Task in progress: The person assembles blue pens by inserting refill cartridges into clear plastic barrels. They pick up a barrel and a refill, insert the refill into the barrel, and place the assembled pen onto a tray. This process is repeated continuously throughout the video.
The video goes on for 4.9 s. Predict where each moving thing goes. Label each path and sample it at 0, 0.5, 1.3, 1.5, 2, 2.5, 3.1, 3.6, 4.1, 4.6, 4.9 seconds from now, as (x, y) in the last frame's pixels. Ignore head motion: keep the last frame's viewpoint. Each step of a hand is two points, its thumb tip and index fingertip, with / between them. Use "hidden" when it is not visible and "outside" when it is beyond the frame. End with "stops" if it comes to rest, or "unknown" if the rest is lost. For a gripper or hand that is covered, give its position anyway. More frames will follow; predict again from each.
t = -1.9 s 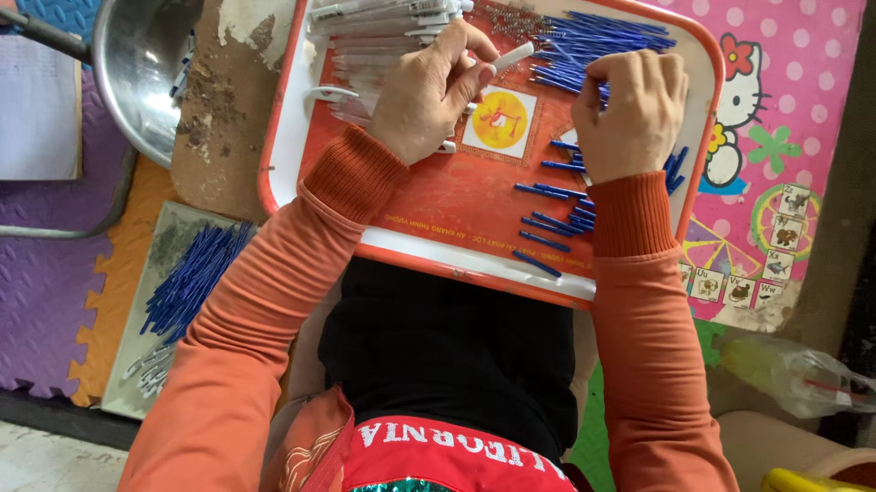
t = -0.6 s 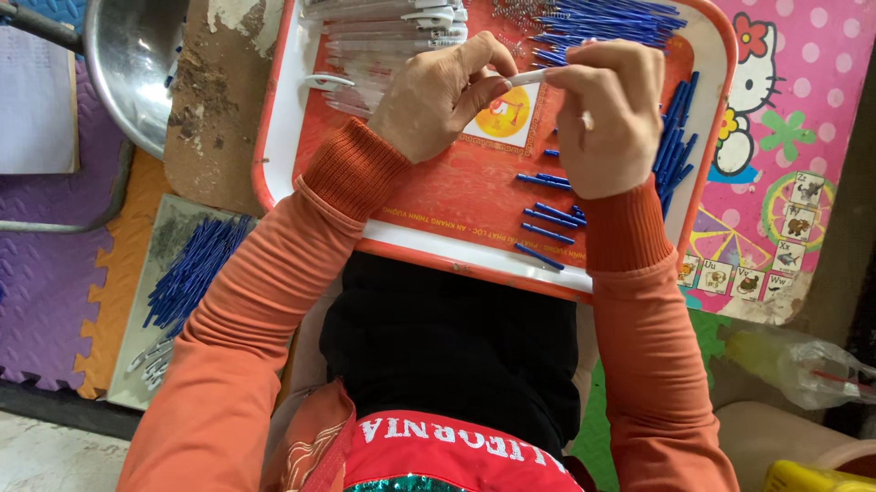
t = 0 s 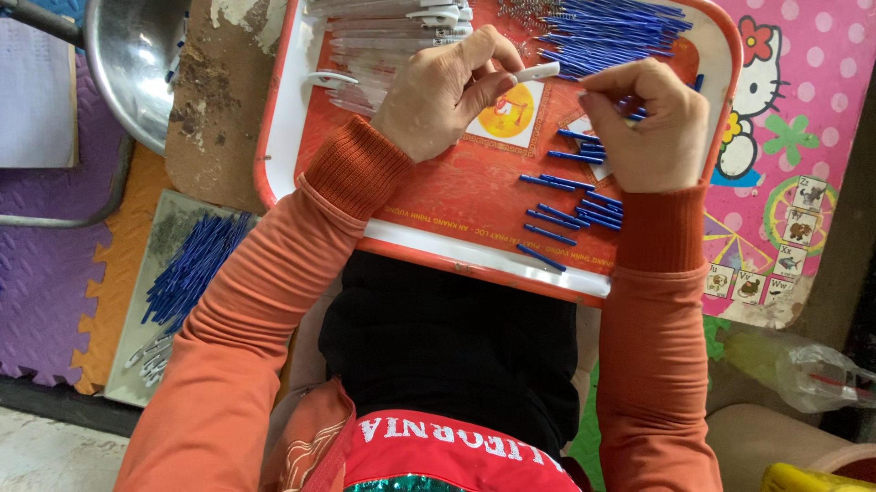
clear pen barrel with white clip: (520, 75) (521, 76) (526, 88) (517, 97) (523, 93) (518, 81) (518, 82) (517, 83) (520, 88) (524, 78) (532, 77)
short blue pen plunger: (579, 135) (581, 128) (587, 86) (570, 101) (577, 91) (576, 72) (569, 75) (566, 76) (564, 86) (583, 72) hidden
left hand: (515, 76)/(512, 72) (516, 78)/(512, 73) (523, 96)/(528, 83) (519, 100)/(523, 90) (511, 96)/(519, 89) (510, 83)/(516, 74) (507, 85)/(513, 77) (504, 84)/(510, 79) (509, 92)/(517, 84) (526, 86)/(530, 71) (515, 93)/(531, 69)
right hand: (593, 95)/(587, 93) (572, 121)/(581, 123) (576, 92)/(573, 71) (553, 105)/(557, 91) (549, 97)/(564, 73) (589, 70)/(587, 60) (576, 73)/(575, 69) (573, 74)/(571, 68) (556, 84)/(554, 81) (586, 67)/(574, 62) (621, 59)/(605, 58)

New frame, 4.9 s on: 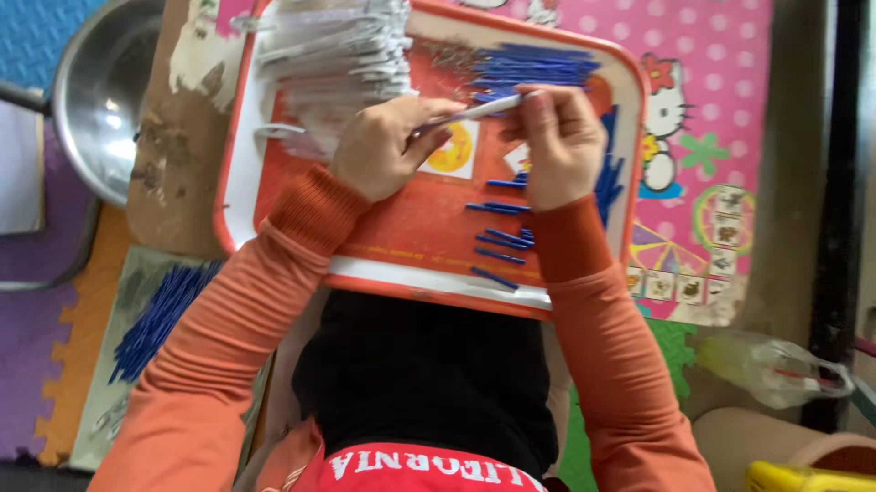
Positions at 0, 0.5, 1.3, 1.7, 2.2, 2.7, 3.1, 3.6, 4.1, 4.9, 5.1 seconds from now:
clear pen barrel with white clip: (463, 115) (470, 112) (467, 125) (469, 120) (473, 122) (476, 119) (473, 122) (477, 124) (476, 126) stops
left hand: (449, 130)/(462, 108) (453, 123)/(466, 109) (449, 135)/(459, 125) (453, 130)/(465, 116) (452, 132)/(461, 120) (455, 131)/(463, 123) stops
right hand: (535, 95)/(524, 95) (540, 94)/(529, 91) (542, 109)/(530, 104) (544, 107)/(532, 111) (799, 75)/(762, 42) (617, 111)/(605, 99) (537, 110)/(533, 107) (543, 106)/(534, 104) (555, 102)/(547, 119) (550, 110)/(540, 118) (547, 112)/(542, 120)

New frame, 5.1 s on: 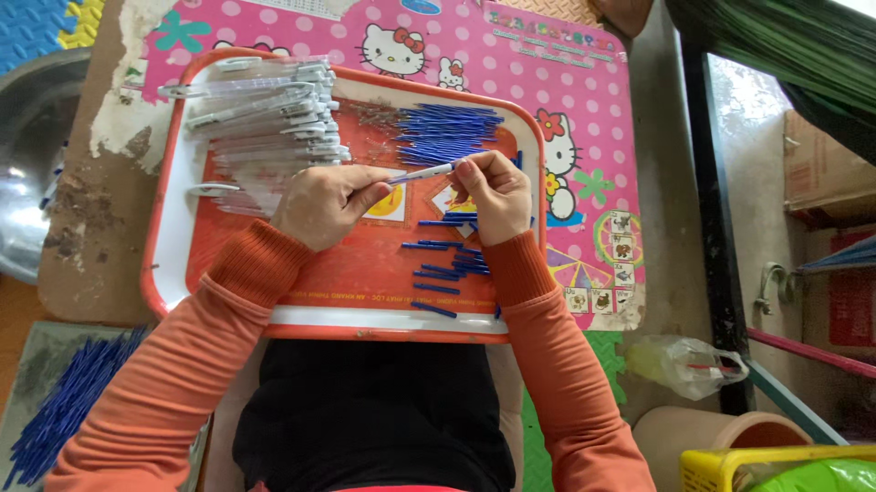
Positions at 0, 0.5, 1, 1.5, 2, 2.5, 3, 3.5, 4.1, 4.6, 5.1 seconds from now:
clear pen barrel with white clip: (407, 176) (405, 176) (404, 178) (407, 180) (409, 181) (407, 184) (396, 192) outside outside hidden hidden
clear pen barrel with white clip: hidden hidden hidden hidden hidden hidden hidden (297, 220) (297, 220) (297, 220) (316, 214)
left hand: (384, 185)/(395, 175) (385, 186)/(400, 175) (386, 186)/(397, 181) (388, 188)/(394, 176) (389, 188)/(394, 175) (386, 183)/(357, 206) (386, 195)/(387, 194) outside outside outside (312, 216)/(302, 205)
right hand: (460, 159)/(457, 166) (465, 160)/(460, 163) (464, 162)/(462, 163) (470, 164)/(474, 178) (466, 166)/(470, 180) (462, 163)/(462, 176) (444, 174)/(447, 178) (458, 164)/(463, 170) (460, 171)/(462, 174) (462, 162)/(463, 170) (472, 156)/(470, 160)

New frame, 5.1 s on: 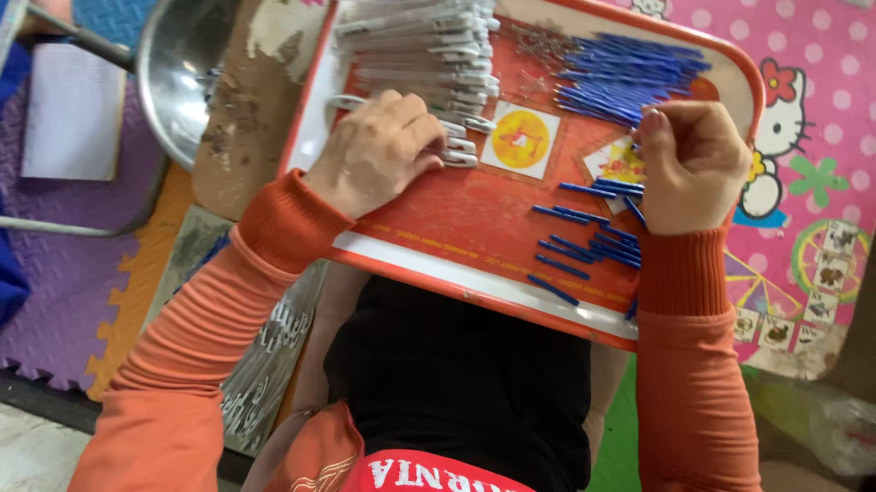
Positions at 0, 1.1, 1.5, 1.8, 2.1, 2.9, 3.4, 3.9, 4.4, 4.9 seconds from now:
clear pen barrel with white clip: (441, 156) (503, 89) (570, 80) (573, 82) (558, 76) (540, 70) (539, 81) (560, 104) (554, 98) (558, 116)
short blue pen plunger: (587, 190) (587, 190) (587, 190) (587, 190) (587, 190) (587, 190) (587, 190) (587, 190) (584, 184) (614, 115)
left hand: (439, 157)/(432, 144) (490, 89)/(498, 84) (570, 79)/(578, 76) (571, 76)/(580, 73) (554, 72)/(561, 68) (534, 70)/(543, 64) (536, 78)/(546, 75) (558, 97)/(566, 94) (546, 93)/(557, 89) (556, 108)/(567, 106)
right hand: (657, 114)/(652, 119) (615, 65)/(623, 63) (655, 64)/(662, 67) (645, 67)/(655, 71) (621, 77)/(621, 54) (652, 68)/(644, 77) (650, 68)/(637, 84) (622, 101)/(609, 65) (580, 183)/(583, 181) (611, 116)/(607, 105)

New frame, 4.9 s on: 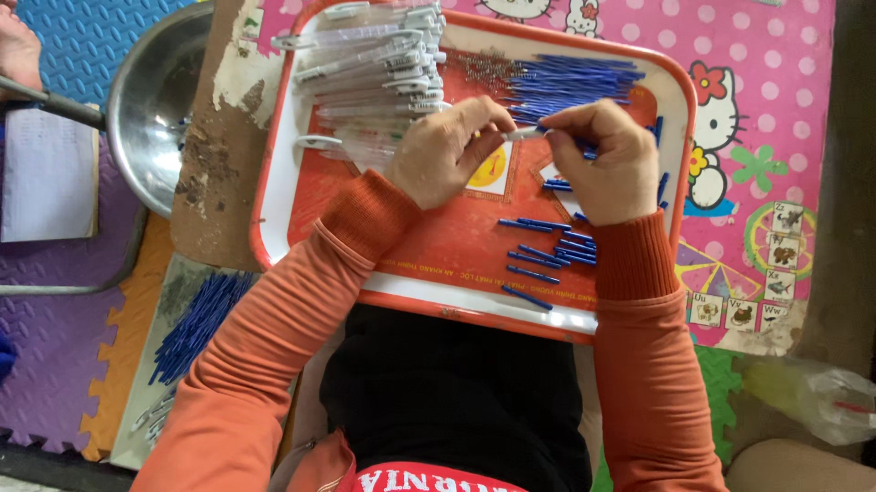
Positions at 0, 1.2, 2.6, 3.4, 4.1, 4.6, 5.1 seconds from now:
clear pen barrel with white clip: (509, 135) (507, 128) (508, 127) (512, 128) (511, 132) (30, 29) (168, 150)
short blue pen plunger: (558, 130) (567, 109) (558, 120) hidden hidden outside hidden
left hand: (502, 130)/(511, 128) (505, 131)/(516, 118) (501, 136)/(504, 127) (506, 133)/(505, 141) (503, 136)/(507, 140) (62, 69)/(77, 57) (181, 161)/(175, 141)
right hand: (556, 132)/(549, 122) (557, 111)/(564, 103) (552, 119)/(553, 116) (555, 119)/(553, 115) (556, 120)/(553, 118) (573, 114)/(574, 127) (596, 104)/(597, 106)

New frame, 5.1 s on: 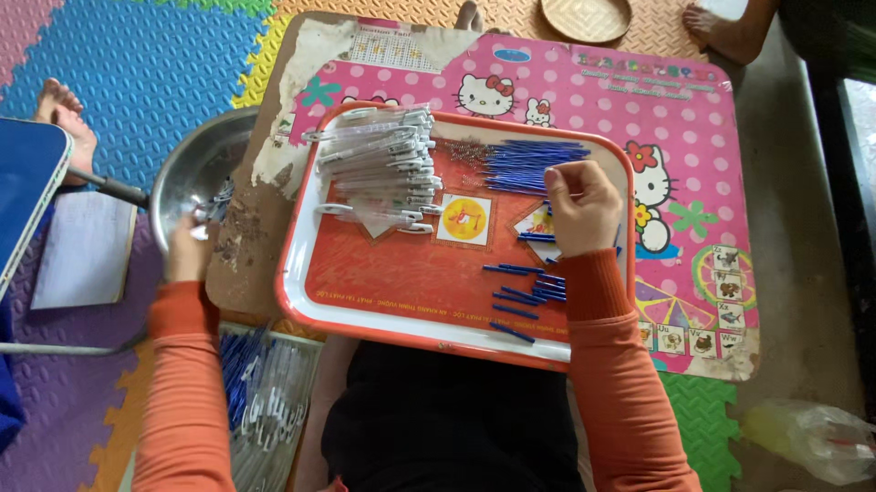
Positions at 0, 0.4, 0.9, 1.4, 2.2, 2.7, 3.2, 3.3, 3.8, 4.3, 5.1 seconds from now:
clear pen barrel with white clip: (400, 227) (400, 227) (412, 219) (400, 184) (403, 136) (438, 152) (450, 169) (446, 162) (449, 197) (456, 169) (469, 175)
small metal spring: hidden hidden hidden hidden (470, 194) (487, 178) (508, 170) (504, 172) (487, 177) (529, 161) (522, 164)
left hand: (211, 230)/(208, 214) (396, 203)/(397, 195) (408, 221)/(401, 211) (468, 185)/(464, 178) (375, 124)/(359, 122) (409, 140)/(393, 141) (435, 162)/(435, 157) (428, 156)/(427, 152) (449, 204)/(474, 172) (426, 171)/(449, 149) (449, 180)/(461, 171)
right hand: (551, 171)/(552, 172) (540, 187)/(541, 178) (490, 198)/(487, 189) (466, 210)/(464, 196) (475, 195)/(479, 189) (493, 180)/(497, 177) (512, 170)/(516, 169) (510, 173)/(515, 171) (496, 178)/(502, 174) (537, 162)/(538, 160) (528, 165)/(527, 161)

